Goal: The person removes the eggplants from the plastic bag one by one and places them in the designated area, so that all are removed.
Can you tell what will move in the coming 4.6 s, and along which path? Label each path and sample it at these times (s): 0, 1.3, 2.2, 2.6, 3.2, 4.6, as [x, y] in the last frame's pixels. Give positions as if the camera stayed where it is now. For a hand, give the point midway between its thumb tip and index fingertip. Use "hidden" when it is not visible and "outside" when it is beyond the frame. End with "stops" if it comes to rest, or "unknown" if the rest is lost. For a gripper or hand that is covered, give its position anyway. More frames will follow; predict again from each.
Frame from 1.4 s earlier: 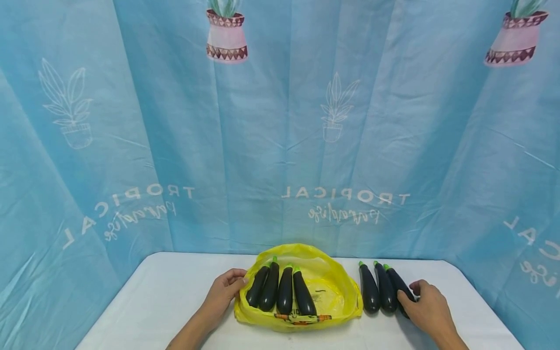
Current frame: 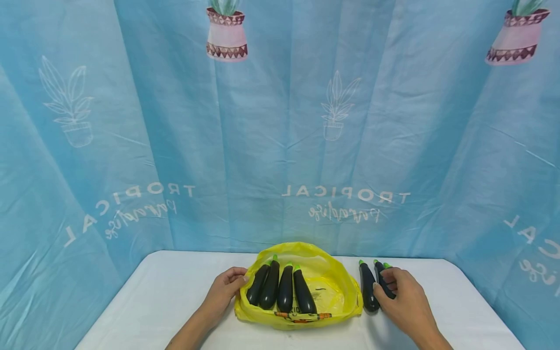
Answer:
right hand: [371, 279] [329, 284] [312, 284] [308, 284] [300, 285] [296, 287]

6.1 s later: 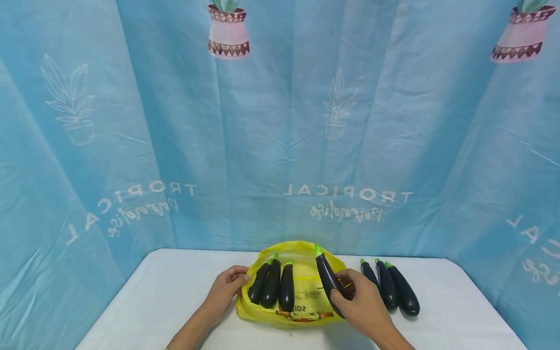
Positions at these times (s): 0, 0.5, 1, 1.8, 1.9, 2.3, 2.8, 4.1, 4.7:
dark purple eggplant with green stem: [330, 281] [351, 282] [369, 279] [393, 275] [396, 274] [405, 274] [412, 276] [414, 286] [415, 285]
right hand: [326, 282] [346, 281] [363, 278] [388, 270] [391, 270] [402, 271] [410, 271] [416, 286] [418, 283]

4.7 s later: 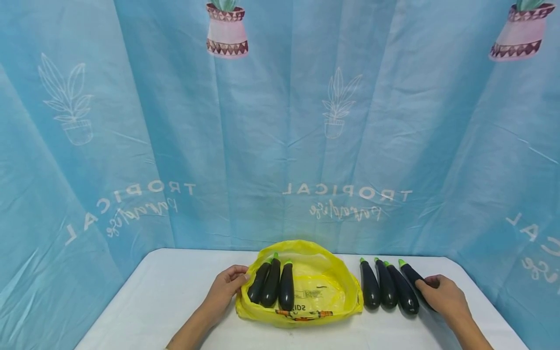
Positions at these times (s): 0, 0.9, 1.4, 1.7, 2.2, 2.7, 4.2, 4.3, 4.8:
right hand: [417, 282] [415, 284] [410, 270] [390, 264] [363, 266] [344, 269] [294, 277] [292, 277] [283, 276]

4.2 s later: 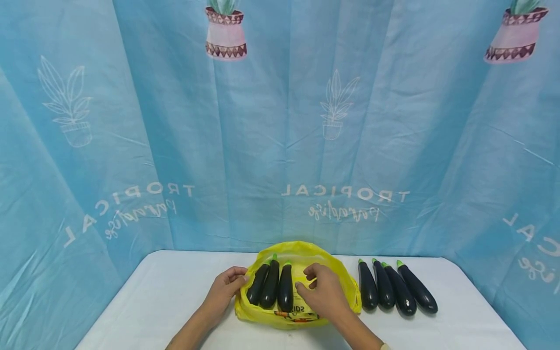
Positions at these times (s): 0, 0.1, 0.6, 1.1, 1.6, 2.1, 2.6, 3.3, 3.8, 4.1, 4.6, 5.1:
dark purple eggplant with green stem: [285, 289] [285, 289] [285, 289] [285, 288] [290, 287] [294, 284] [296, 283] [304, 284] [316, 284] [324, 283] [347, 280] [368, 275]
right hand: [293, 278] [291, 278] [282, 277] [279, 282] [281, 282] [286, 281] [290, 284] [299, 288] [311, 288] [319, 287] [345, 284] [366, 277]

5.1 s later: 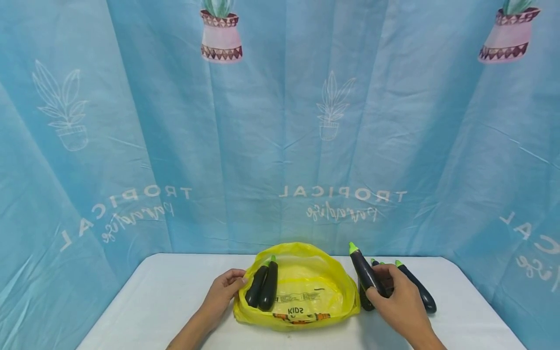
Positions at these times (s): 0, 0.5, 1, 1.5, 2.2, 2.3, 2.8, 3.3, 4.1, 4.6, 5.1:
dark purple eggplant with green stem: [367, 275] [386, 270] [404, 270] [418, 269] [431, 278] [432, 280] [429, 284] [427, 285] [426, 286] [430, 289] [430, 289]
right hand: [364, 277] [382, 270] [401, 266] [417, 265] [431, 274] [431, 276] [428, 281] [428, 284] [426, 278] [413, 263] [386, 259]

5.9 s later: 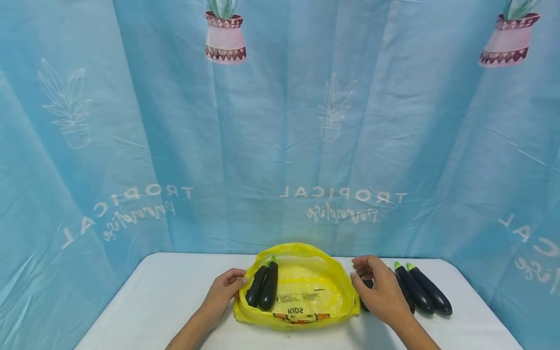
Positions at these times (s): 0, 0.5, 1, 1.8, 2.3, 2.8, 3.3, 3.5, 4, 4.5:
right hand: [344, 266] [320, 271] [300, 275] [279, 277] [271, 275] [268, 277] [264, 280] [265, 283] [265, 283] [271, 280]

